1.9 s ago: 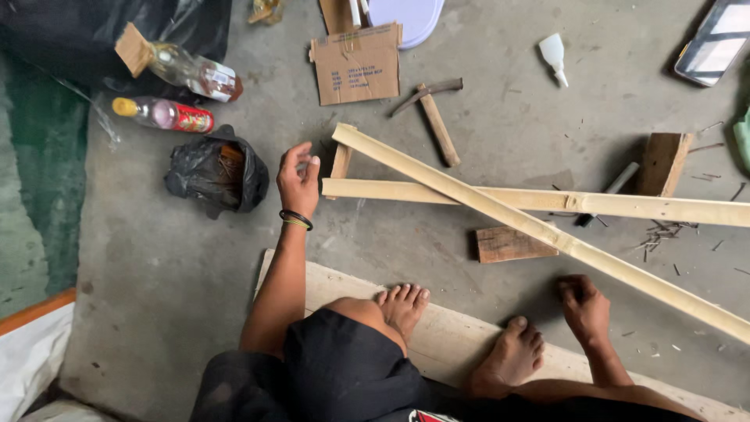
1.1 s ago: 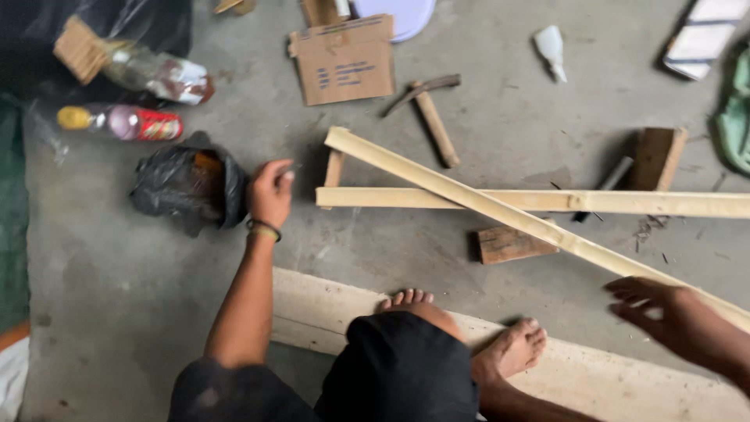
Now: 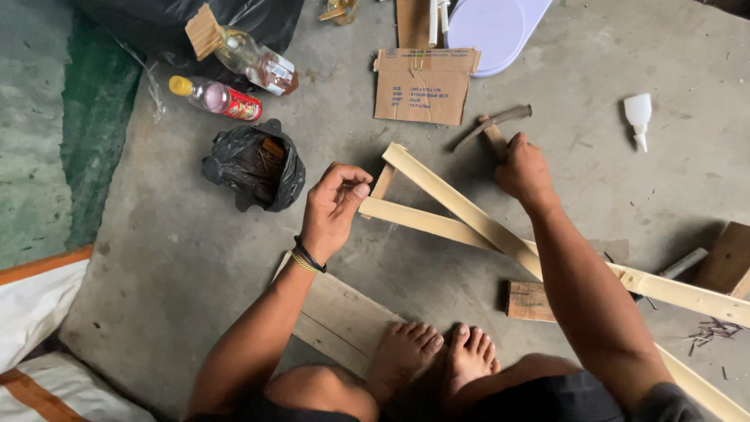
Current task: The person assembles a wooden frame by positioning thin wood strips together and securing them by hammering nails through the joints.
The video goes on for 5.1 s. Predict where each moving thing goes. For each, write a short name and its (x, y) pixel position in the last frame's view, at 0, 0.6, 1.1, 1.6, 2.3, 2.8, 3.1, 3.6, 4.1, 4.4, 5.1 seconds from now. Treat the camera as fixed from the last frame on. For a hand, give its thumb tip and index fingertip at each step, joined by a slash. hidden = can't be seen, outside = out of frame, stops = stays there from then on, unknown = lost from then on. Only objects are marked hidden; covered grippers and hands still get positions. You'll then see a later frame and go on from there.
wooden-handled hammer: (497, 140) (548, 93) (428, 119) (433, 114) (477, 83) (521, 147) (505, 149) (509, 154) (516, 157) stops
long pale wood strip: (523, 257) (523, 257) (523, 257) (523, 257) (523, 257) (468, 192) (455, 185) (454, 186) (457, 191) stops
left hand: (368, 187)/(366, 180) (355, 137)/(352, 135) (366, 106)/(364, 104) (364, 98)/(358, 94) (359, 85)/(355, 85) (369, 148)/(367, 149) (366, 156)/(361, 147) (372, 158)/(373, 142) (397, 174)/(412, 146) stops
right hand: (503, 169)/(514, 151) (519, 122)/(513, 100) (405, 124)/(413, 119) (396, 112)/(404, 107) (426, 98)/(440, 102) (464, 189)/(484, 172) (446, 188)/(470, 183) stops

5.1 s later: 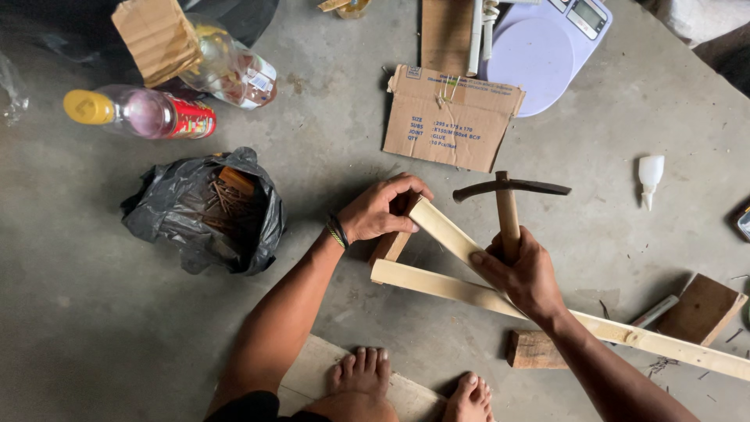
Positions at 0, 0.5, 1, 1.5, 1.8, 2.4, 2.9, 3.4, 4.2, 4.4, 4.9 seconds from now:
long pale wood strip: (629, 336) (629, 336) (635, 338) (637, 334) (639, 334) (635, 337) (637, 340) (640, 348) (639, 344) (639, 343) (637, 338)
left hand: (414, 230)/(426, 201) (391, 240)/(398, 191) (377, 288)/(389, 255) (379, 287)/(390, 255) (379, 287)/(389, 255) (379, 286)/(383, 253) (378, 285)/(381, 253) (361, 278)/(364, 232) (377, 283)/(387, 256) stops

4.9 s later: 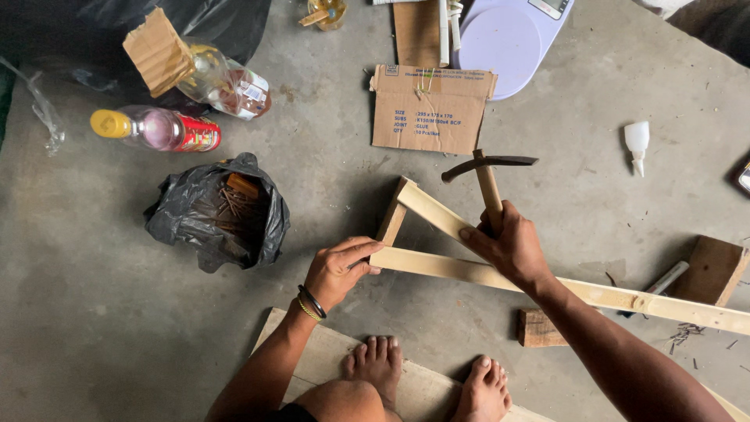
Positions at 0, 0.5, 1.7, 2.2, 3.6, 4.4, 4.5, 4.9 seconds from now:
long pale wood strip: (451, 224) (450, 223) (456, 223) (455, 222) (457, 222) (449, 222) (451, 223) (572, 301)
left hand: (376, 268)/(381, 241) (378, 267)/(382, 239) (410, 207)/(410, 175) (409, 207)/(410, 175) (378, 209)/(374, 190) (349, 208)/(354, 201) (363, 214)/(376, 208) (366, 214)/(369, 214)

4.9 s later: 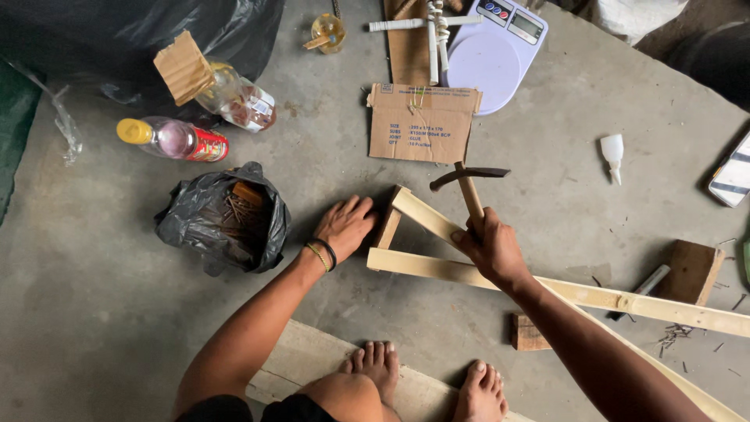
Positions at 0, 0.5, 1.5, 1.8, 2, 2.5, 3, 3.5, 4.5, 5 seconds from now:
wooden-handled hammer: (470, 195) (471, 195) (470, 194) (469, 194) (467, 194) (468, 194) (470, 192) (465, 214) (443, 217) (463, 220)
left hand: (360, 223)/(364, 223) (395, 189)/(398, 184) (403, 196)/(408, 188) (402, 189)/(400, 184) (402, 188)/(398, 184) (406, 191)/(406, 186) (406, 191)/(402, 178) stops
right hand: (455, 233)/(475, 229) (457, 233)/(477, 228) (459, 231)/(479, 231) (459, 231)/(479, 229) (458, 232)/(479, 230) (457, 230)/(478, 229) (458, 232)/(477, 227) (466, 233)/(469, 226) (448, 242)/(462, 236) (456, 239)/(460, 233)

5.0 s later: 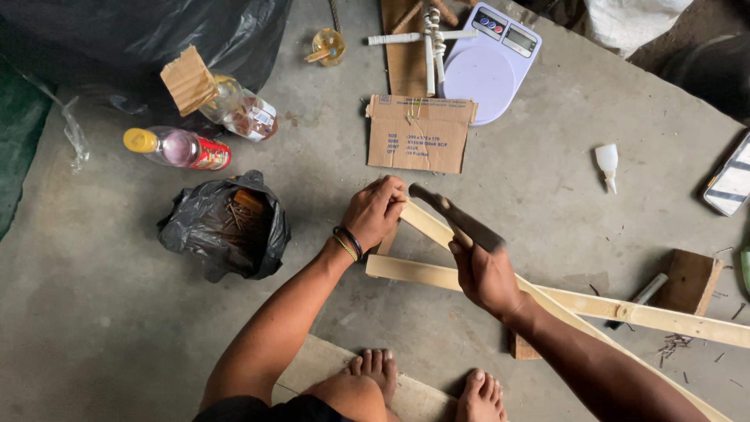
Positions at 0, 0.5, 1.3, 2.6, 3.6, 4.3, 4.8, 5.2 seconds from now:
wooden-handled hammer: (461, 227) (470, 204) (471, 197) (471, 200) (470, 199) (442, 231) (453, 238) (455, 197)
long pale wood strip: (557, 309) (563, 307) (432, 232) (434, 234) (434, 233) (436, 243) (438, 244) (430, 233)
left hand: (403, 200)/(399, 188) (401, 202)/(401, 188) (381, 219)/(391, 184) (404, 232)/(413, 206) (423, 220)/(415, 207) stops
right hand: (454, 246)/(457, 240) (452, 234)/(470, 224) (444, 241)/(467, 237) (444, 243)/(468, 236) (444, 242)/(468, 237) (452, 250)/(456, 243) (455, 253)/(460, 251) (441, 233)/(451, 213)

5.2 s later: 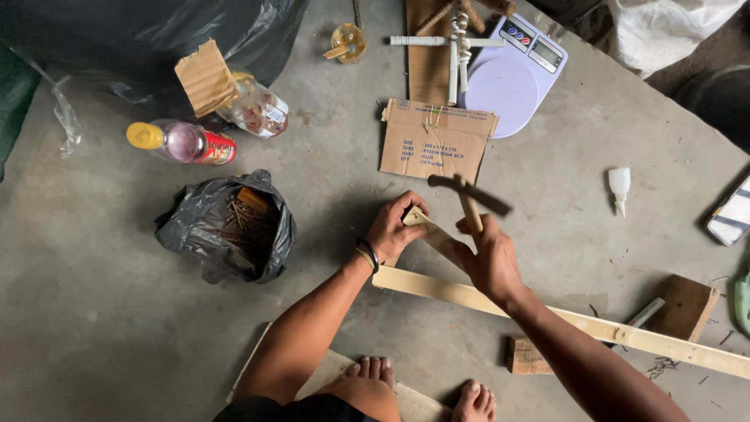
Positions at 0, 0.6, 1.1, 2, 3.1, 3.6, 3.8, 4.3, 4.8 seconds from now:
wooden-handled hammer: (470, 206) (463, 202) (463, 206) (449, 250) (485, 222) (463, 207) stops
long pale wood strip: (442, 240) (434, 234) (435, 238) (555, 323) (452, 251) (440, 240) (439, 238) (440, 236) (444, 243)
left hand: (434, 228)/(425, 215) (422, 221)/(416, 210) (424, 219)/(413, 217) (418, 221)/(408, 214) (424, 219)/(414, 215) (427, 221)/(415, 214) (429, 242)/(420, 204) (437, 242)/(427, 209) (437, 231)/(424, 217)
right hand: (454, 241)/(465, 222) (445, 240)/(465, 233) (445, 243)/(465, 236) (455, 270)/(465, 264) (471, 246)/(476, 220) (450, 242)/(469, 239) stops

